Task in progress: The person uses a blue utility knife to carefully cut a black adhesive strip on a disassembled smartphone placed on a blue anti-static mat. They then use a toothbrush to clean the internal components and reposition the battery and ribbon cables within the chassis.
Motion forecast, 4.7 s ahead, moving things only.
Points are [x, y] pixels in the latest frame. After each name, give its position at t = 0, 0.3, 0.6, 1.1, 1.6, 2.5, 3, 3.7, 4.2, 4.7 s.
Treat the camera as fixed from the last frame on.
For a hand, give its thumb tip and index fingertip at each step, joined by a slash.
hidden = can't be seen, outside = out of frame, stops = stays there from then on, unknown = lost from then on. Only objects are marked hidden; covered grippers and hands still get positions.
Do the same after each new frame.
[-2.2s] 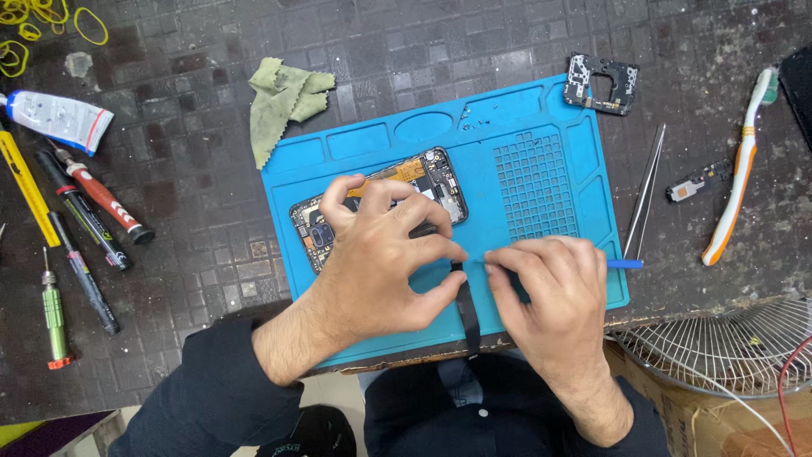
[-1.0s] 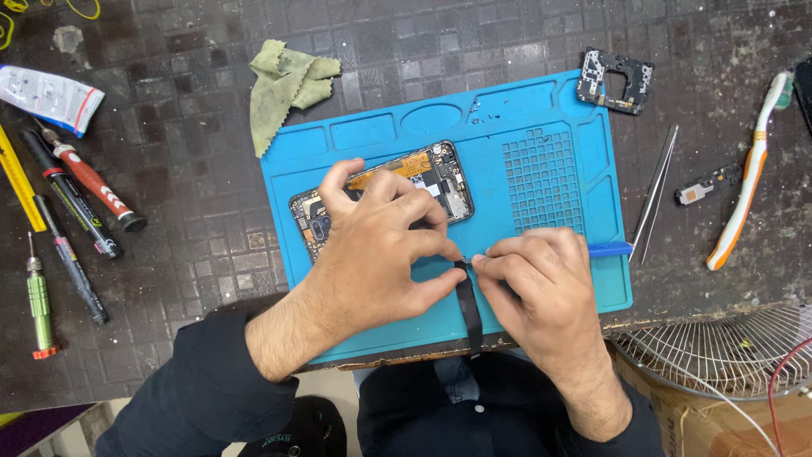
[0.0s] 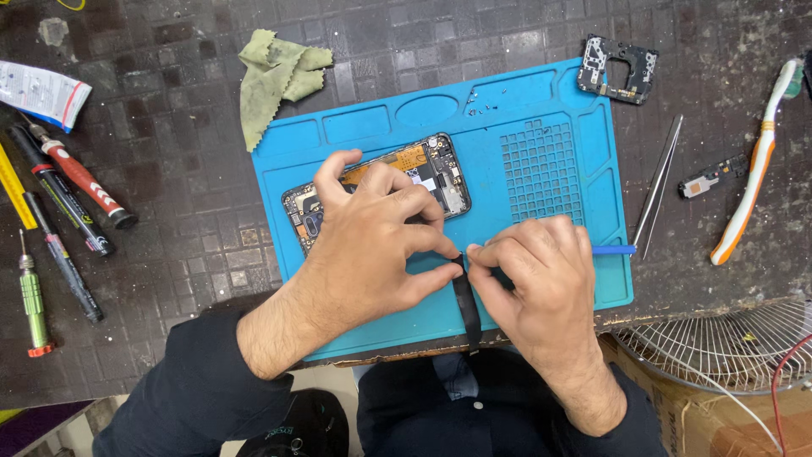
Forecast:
blue utility knife: [599, 250] [600, 246] [599, 244] [601, 246] [599, 245] [594, 242] [594, 248] [589, 258] [585, 268] [586, 271]
right hand: [471, 259]/[484, 260] [475, 259]/[486, 257] [478, 257]/[483, 253] [480, 254]/[481, 245] [478, 258]/[478, 248] [480, 261]/[476, 251] [480, 262]/[475, 254] [481, 267]/[472, 257] stops

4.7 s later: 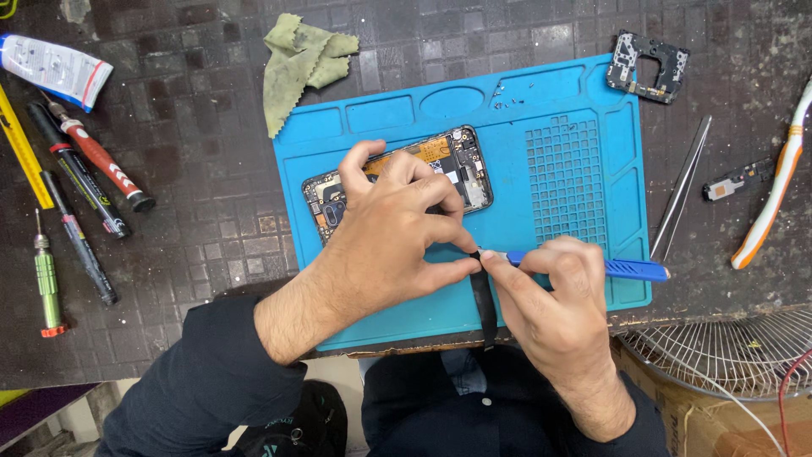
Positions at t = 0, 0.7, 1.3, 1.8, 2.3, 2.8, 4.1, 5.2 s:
blue utility knife: [610, 268] [611, 269] [613, 250] [606, 272] [651, 222] [779, 164] [633, 303] [593, 304]
black flat ribbon strip: [485, 300] [483, 299] [479, 300] [471, 303] [446, 301] [446, 267] [426, 269] [427, 268]
left hand: [472, 273]/[459, 260] [473, 270]/[458, 259] [469, 269]/[463, 261] [488, 296]/[469, 258] [474, 291]/[485, 260] [460, 279]/[491, 260] [453, 286]/[470, 272] [456, 281]/[467, 269]
right hand: [497, 267]/[487, 253] [495, 264]/[488, 252] [533, 255]/[545, 270] [724, 305]/[717, 300] [693, 260]/[698, 259] [682, 253]/[699, 227] [540, 264]/[552, 250] [520, 275]/[529, 259]

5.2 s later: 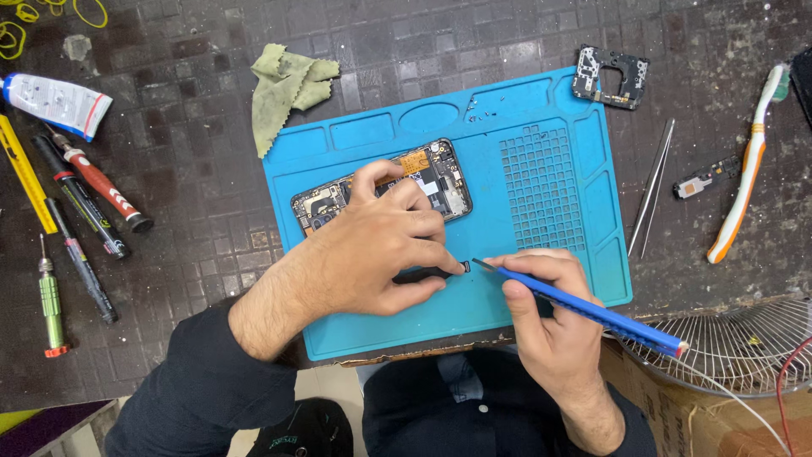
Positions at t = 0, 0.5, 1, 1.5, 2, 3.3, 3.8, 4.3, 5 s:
blue utility knife: [574, 303] [572, 303] [565, 332] [503, 363] stops
right hand: [503, 279]/[512, 263] [498, 279]/[512, 271] [489, 290]/[508, 282] [470, 304]/[488, 307] [467, 303]/[486, 303] stops

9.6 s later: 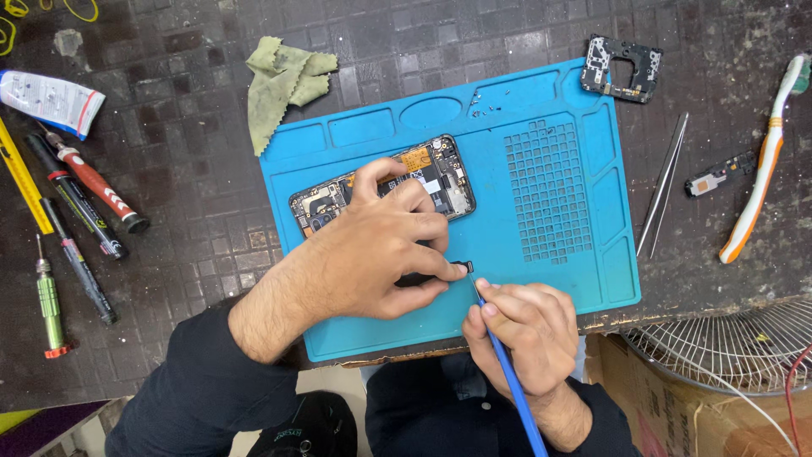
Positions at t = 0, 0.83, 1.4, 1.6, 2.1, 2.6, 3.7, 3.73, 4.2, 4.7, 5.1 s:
right hand: [470, 303]/[489, 309] [470, 302]/[487, 306] [469, 304]/[487, 308] [470, 302]/[489, 309] [469, 303]/[487, 309] [470, 302]/[489, 309] [476, 301]/[496, 309] [477, 301]/[497, 309] [477, 299]/[506, 314] stops

